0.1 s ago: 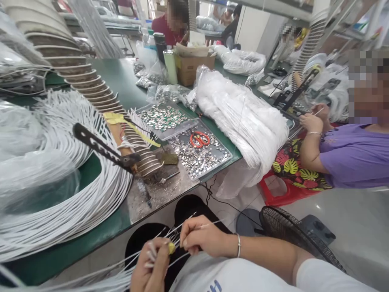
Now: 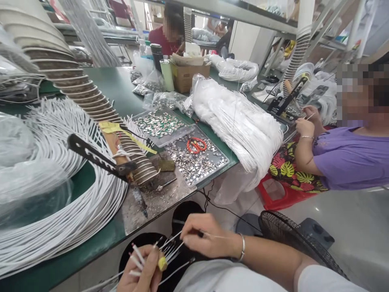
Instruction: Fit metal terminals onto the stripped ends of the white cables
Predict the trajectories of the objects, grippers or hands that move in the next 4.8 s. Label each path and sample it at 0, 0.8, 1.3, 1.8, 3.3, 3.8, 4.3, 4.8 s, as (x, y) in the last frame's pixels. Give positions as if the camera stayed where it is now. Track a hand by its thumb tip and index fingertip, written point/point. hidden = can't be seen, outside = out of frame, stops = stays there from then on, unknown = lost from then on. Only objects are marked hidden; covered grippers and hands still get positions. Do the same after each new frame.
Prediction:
bunch of white cables: (139, 261) (142, 260) (144, 260) (141, 274) (123, 244) (121, 246) (125, 246) (120, 242)
thin solder wire: (210, 235) (205, 173) (209, 221) (210, 239) (193, 234) (193, 233) (194, 237) (189, 231)
small metal terminal: hidden hidden (174, 234) (170, 256) (152, 223) (151, 221) (154, 225) (151, 220)
right hand: (186, 238)/(183, 239) (184, 167)/(185, 170) (178, 231)/(175, 234) (174, 257)/(172, 259) (168, 227)/(168, 234) (167, 226)/(168, 234) (169, 230)/(169, 238) (165, 225)/(164, 233)

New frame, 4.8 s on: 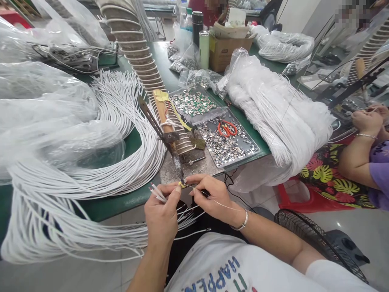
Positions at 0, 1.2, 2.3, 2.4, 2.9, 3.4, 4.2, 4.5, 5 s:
bunch of white cables: (159, 195) (165, 218) (182, 216) (185, 214) (182, 216) (181, 217) (180, 218) (178, 225) (176, 224)
thin solder wire: (217, 202) (239, 210) (229, 221) (226, 221) (243, 165) (239, 149) (236, 217) (234, 221) (230, 223)
small metal terminal: (184, 185) (213, 199) hidden hidden hidden hidden hidden hidden hidden
left hand: (177, 188)/(175, 193) (179, 213)/(182, 208) (200, 219)/(197, 222) (200, 217)/(197, 222) (192, 214)/(189, 221) unknown
right hand: (196, 192)/(195, 198) (217, 201)/(216, 204) (202, 215)/(204, 217) (202, 214)/(204, 217) (223, 147)/(220, 148) (219, 138)/(217, 140) (206, 214)/(205, 212) (203, 219)/(203, 217) (203, 214)/(200, 214)

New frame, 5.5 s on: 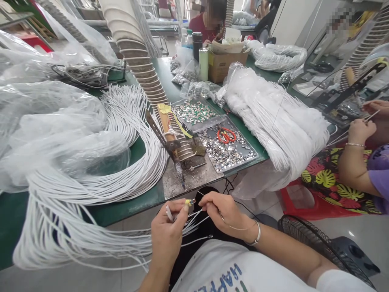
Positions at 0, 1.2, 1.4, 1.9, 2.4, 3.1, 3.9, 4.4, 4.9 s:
bunch of white cables: (170, 215) (167, 211) (167, 208) (164, 202) (165, 204) (163, 199) (169, 205) (178, 224) (185, 228)
thin solder wire: (227, 225) (221, 215) (217, 217) (214, 211) (214, 213) (211, 210) (215, 210) (237, 222) (229, 229)
small metal terminal: (193, 201) (189, 197) (188, 194) (186, 189) (186, 191) (186, 188) (191, 195) (210, 207) hidden
left hand: (186, 205)/(185, 213) (183, 201)/(182, 208) (184, 198)/(183, 205) (181, 194)/(180, 199) (181, 196)/(179, 202) (180, 192)/(176, 199) (186, 200)/(183, 206) (188, 220)/(190, 215) (197, 229)/(199, 239)
right hand: (208, 204)/(201, 206) (200, 201)/(198, 203) (198, 200)/(196, 204) (194, 196)/(194, 199) (196, 198)/(195, 201) (193, 195)/(193, 199) (195, 198)/(195, 200) (218, 211)/(215, 213) (203, 226)/(204, 229)

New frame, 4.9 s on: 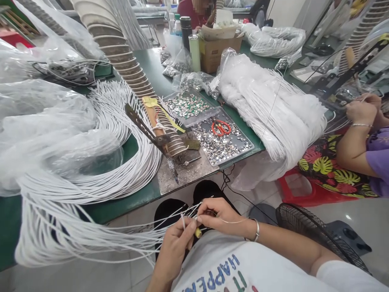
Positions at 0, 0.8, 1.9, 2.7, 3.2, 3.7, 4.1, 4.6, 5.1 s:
bunch of white cables: (182, 222) (178, 223) hidden hidden (171, 219) (173, 213) (173, 213) (171, 214) (167, 210)
thin solder wire: (225, 221) (225, 214) (224, 150) (222, 182) (220, 214) (223, 208) (223, 210) (220, 216) (220, 214)
small metal terminal: hidden hidden hidden (195, 209) (192, 212) (194, 208) (194, 209) (193, 207) (188, 197)
left hand: (194, 222)/(197, 231) (197, 218)/(196, 219) unknown
right hand: (199, 219)/(200, 221) (198, 214)/(199, 215) (211, 144)/(213, 145) (197, 207)/(196, 211) (195, 212)/(193, 212) (198, 208)/(194, 210) (197, 208)/(195, 210) (196, 208)/(192, 209) (198, 199)/(197, 201)

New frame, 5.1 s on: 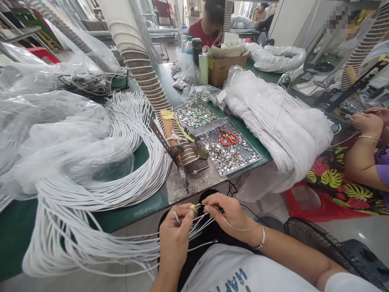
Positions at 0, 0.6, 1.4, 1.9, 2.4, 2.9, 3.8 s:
bunch of white cables: (176, 219) (170, 208) (170, 209) (175, 212) (175, 209) (172, 201) (174, 208)
thin solder wire: (231, 225) (217, 217) (216, 216) (222, 220) (223, 222) (216, 213) (220, 215)
small metal terminal: (198, 206) (191, 196) (190, 196) (196, 204) (196, 201) (192, 190) (193, 198)
left hand: (192, 210)/(192, 217) (186, 200)/(185, 206) (185, 200)/(184, 205) (192, 207)/(189, 215) (192, 206)/(186, 214) (189, 196)/(184, 201) (189, 203)/(186, 209)
right hand: (208, 209)/(207, 210) (198, 200)/(199, 205) (196, 200)/(196, 204) (199, 208)/(199, 210) (201, 207)/(200, 209) (196, 197)/(196, 200) (197, 200)/(197, 202)

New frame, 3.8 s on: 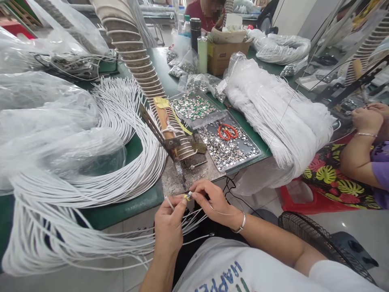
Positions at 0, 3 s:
bunch of white cables: (170, 204) (197, 218)
thin solder wire: (218, 212) (235, 216)
left hand: (186, 199)/(182, 206) (199, 212)/(198, 205)
right hand: (194, 196)/(194, 198) (213, 202)/(204, 190)

